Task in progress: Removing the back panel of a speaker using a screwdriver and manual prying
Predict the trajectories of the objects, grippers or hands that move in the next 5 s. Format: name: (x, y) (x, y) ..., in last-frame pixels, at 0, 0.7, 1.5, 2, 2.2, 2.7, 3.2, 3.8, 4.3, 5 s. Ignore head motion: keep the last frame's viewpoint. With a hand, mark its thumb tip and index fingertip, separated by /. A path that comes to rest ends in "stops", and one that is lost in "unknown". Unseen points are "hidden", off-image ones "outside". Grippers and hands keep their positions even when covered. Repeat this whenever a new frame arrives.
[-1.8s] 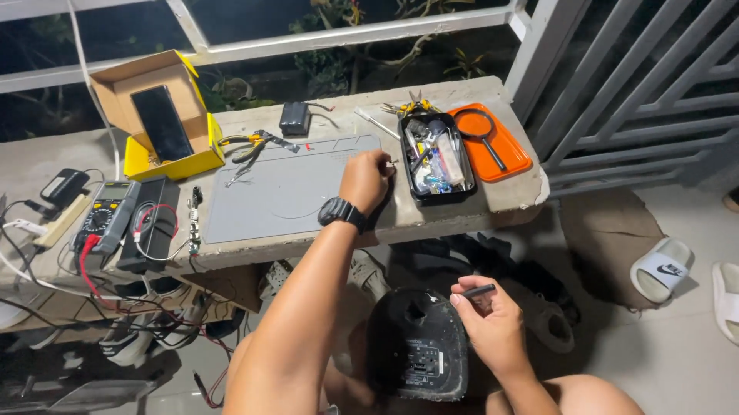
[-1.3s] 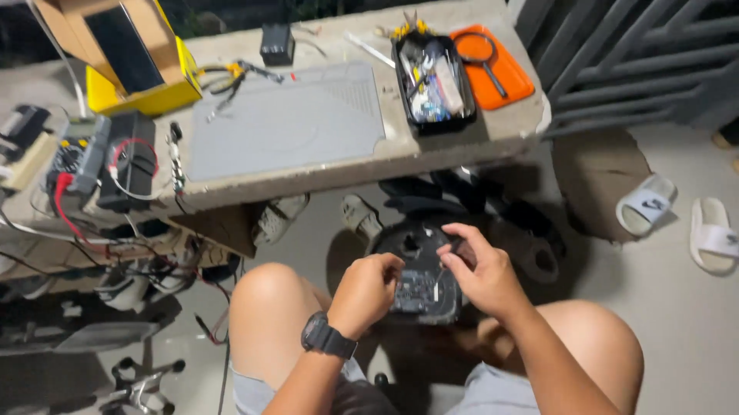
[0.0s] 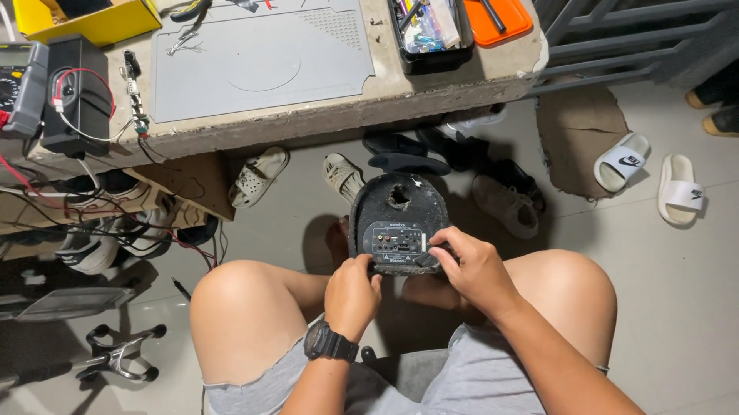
left hand: (376, 278)/(369, 259) (421, 263)/(426, 271) (419, 262)/(413, 268) (422, 266)/(424, 275) (420, 262)/(413, 268) (423, 269)/(423, 272) (427, 261)/(411, 262) (429, 260)/(416, 264) stops
right hand: (434, 250)/(432, 241) (417, 256)/(435, 253) (418, 267)/(431, 263) (412, 252)/(432, 261) (411, 260)/(425, 262) (411, 252)/(430, 259) (417, 267)/(433, 254) (421, 260)/(431, 262) (421, 253)/(433, 255) (417, 266)/(431, 265)

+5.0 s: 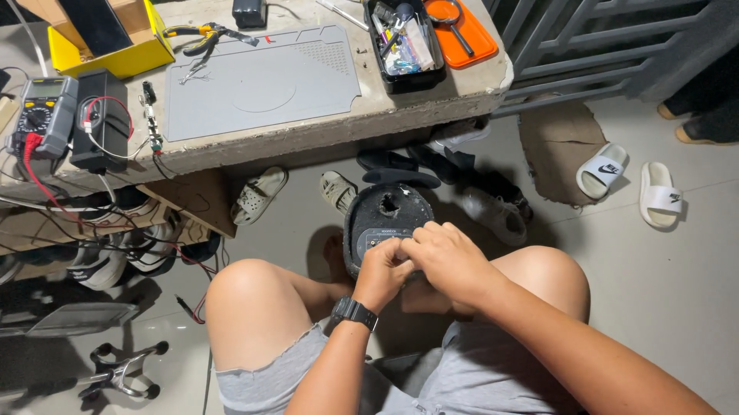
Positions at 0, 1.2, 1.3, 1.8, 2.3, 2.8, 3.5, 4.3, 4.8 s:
black-handled screwdriver: hidden hidden hidden hidden hidden hidden hidden (448, 167) (413, 144)
left hand: (418, 260)/(407, 263) (415, 259)/(406, 261) (419, 259)/(405, 260) (417, 261)/(415, 260) (423, 264)/(420, 263) (417, 270)/(408, 253) (399, 258)/(399, 256) (360, 142)/(363, 135) (358, 58)/(361, 51)
right hand: (405, 262)/(418, 261) (409, 257)/(418, 255) (412, 260)/(420, 255) (411, 258)/(424, 255) (409, 254)/(423, 252) (408, 257)/(416, 251) (404, 258)/(406, 254) (461, 162)/(461, 161) (426, 160)/(416, 144)

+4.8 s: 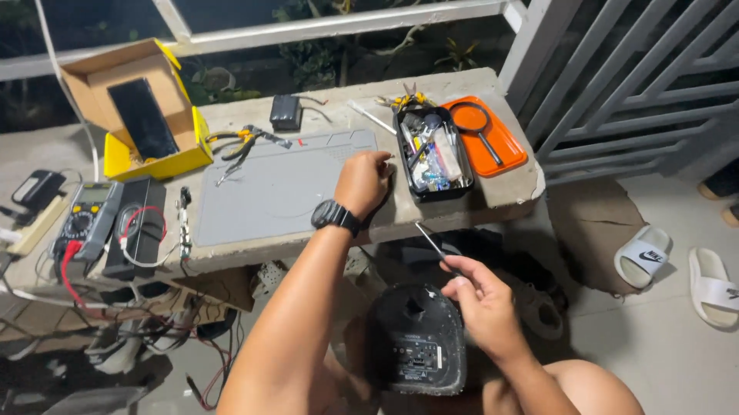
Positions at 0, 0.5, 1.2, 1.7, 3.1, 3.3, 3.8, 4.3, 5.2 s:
black-handled screwdriver: (442, 254) (407, 210) (403, 201) (403, 201) (403, 201) (403, 201) (405, 202) (444, 287) (452, 348)
left hand: (388, 165)/(391, 157) (380, 245)/(385, 234) (368, 342)/(370, 341) (388, 356)/(390, 340) (393, 336)/(390, 329) (401, 350)/(391, 327) (357, 278)/(365, 273) (319, 274)/(324, 270) (394, 314)/(397, 310)
right hand: (457, 280)/(446, 260) (410, 226)/(412, 213) (462, 343)/(456, 335) (453, 349)/(444, 344) (444, 336)/(435, 338) (429, 317)/(422, 317) (413, 227)/(420, 214) (463, 307)/(460, 295) (464, 330)/(461, 324)

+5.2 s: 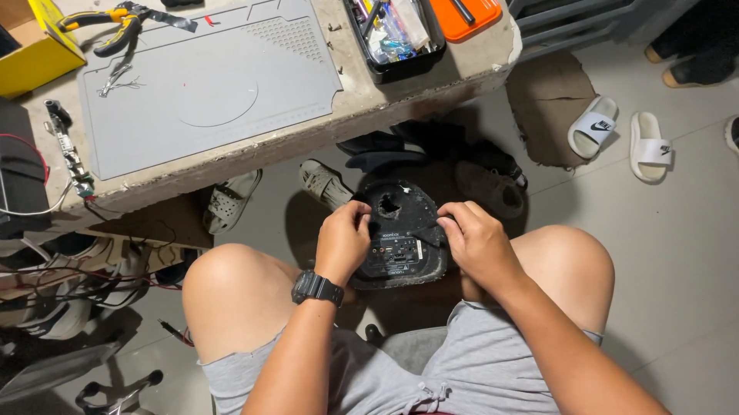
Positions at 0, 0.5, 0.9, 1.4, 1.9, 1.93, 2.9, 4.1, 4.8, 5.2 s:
black-handled screwdriver: (432, 237) (430, 238) (417, 232) hidden hidden hidden hidden hidden hidden hidden
left hand: (367, 217)/(369, 212) (369, 218)/(373, 212) (398, 231)/(408, 218) (421, 232)/(431, 236) (428, 230)/(422, 230) (427, 230)/(421, 230) (412, 258)/(414, 254) (420, 233)/(413, 238) (419, 226)/(407, 236) (416, 229)/(419, 226)
right hand: (443, 218)/(440, 212) (435, 225)/(433, 218) (425, 226)/(424, 225) (419, 223)/(442, 237) (421, 233)/(433, 237) (420, 233)/(433, 237) (418, 228)/(446, 241) (423, 233)/(443, 240) (410, 233)/(425, 237) (409, 221)/(434, 234)

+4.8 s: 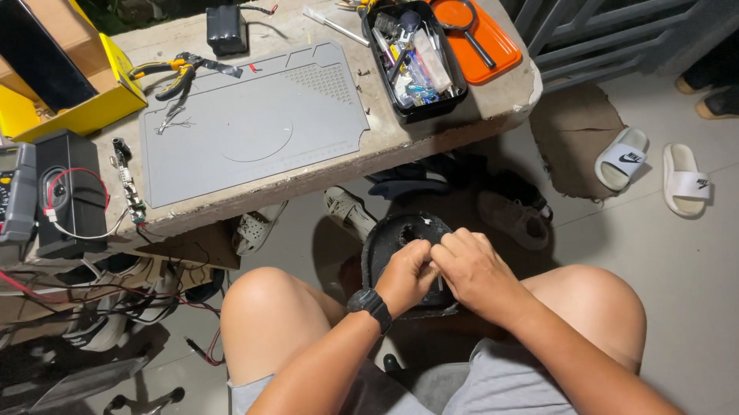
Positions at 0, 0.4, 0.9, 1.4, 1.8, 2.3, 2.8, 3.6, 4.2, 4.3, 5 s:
left hand: (441, 259)/(429, 269) (437, 263)/(440, 259) (444, 265)/(427, 264) (445, 267)/(427, 268) (445, 269)/(443, 261) (447, 269)/(431, 260) (441, 265)/(425, 261) (447, 270)/(441, 255) (440, 265)/(439, 262) (435, 266)/(428, 265) (426, 274)/(417, 272)
right hand: (432, 267)/(446, 271) (431, 255)/(455, 269) (433, 266)/(453, 267) (434, 268)/(441, 275) (427, 263)/(447, 269) (432, 262)/(443, 259) (428, 262)/(429, 248) (437, 257)/(432, 250) (440, 258)/(430, 248) (435, 262)/(428, 254) (443, 257)/(433, 243)

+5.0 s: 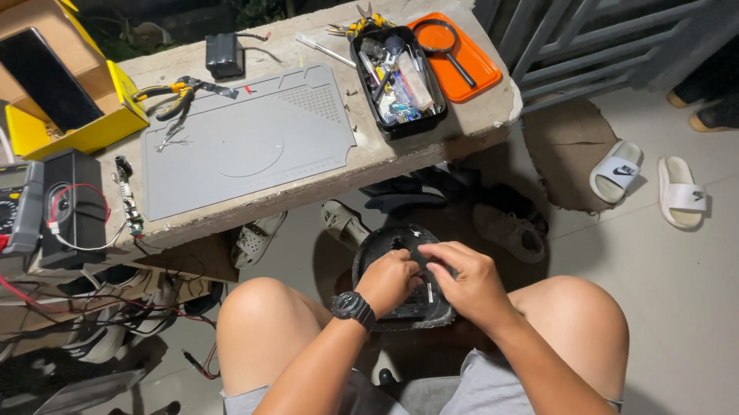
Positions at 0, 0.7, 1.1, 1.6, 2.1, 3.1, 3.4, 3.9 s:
black-handled screwdriver: (430, 263) (463, 236) (466, 237) (445, 264) (456, 271) (455, 275) (454, 276) (435, 290)
left hand: (416, 283)/(408, 282) (342, 116)/(338, 103) (330, 126)/(332, 122) (400, 280)/(427, 267) (415, 283)/(440, 280) (358, 243)/(373, 226) (361, 245)/(378, 228) (449, 295)/(455, 291)
right hand: (428, 265)/(417, 251) (465, 234)/(466, 222) (459, 239)/(458, 229) (441, 267)/(433, 258) (450, 273)/(443, 266) (450, 277)/(441, 272) (450, 278)/(441, 271) (443, 291)/(442, 285)

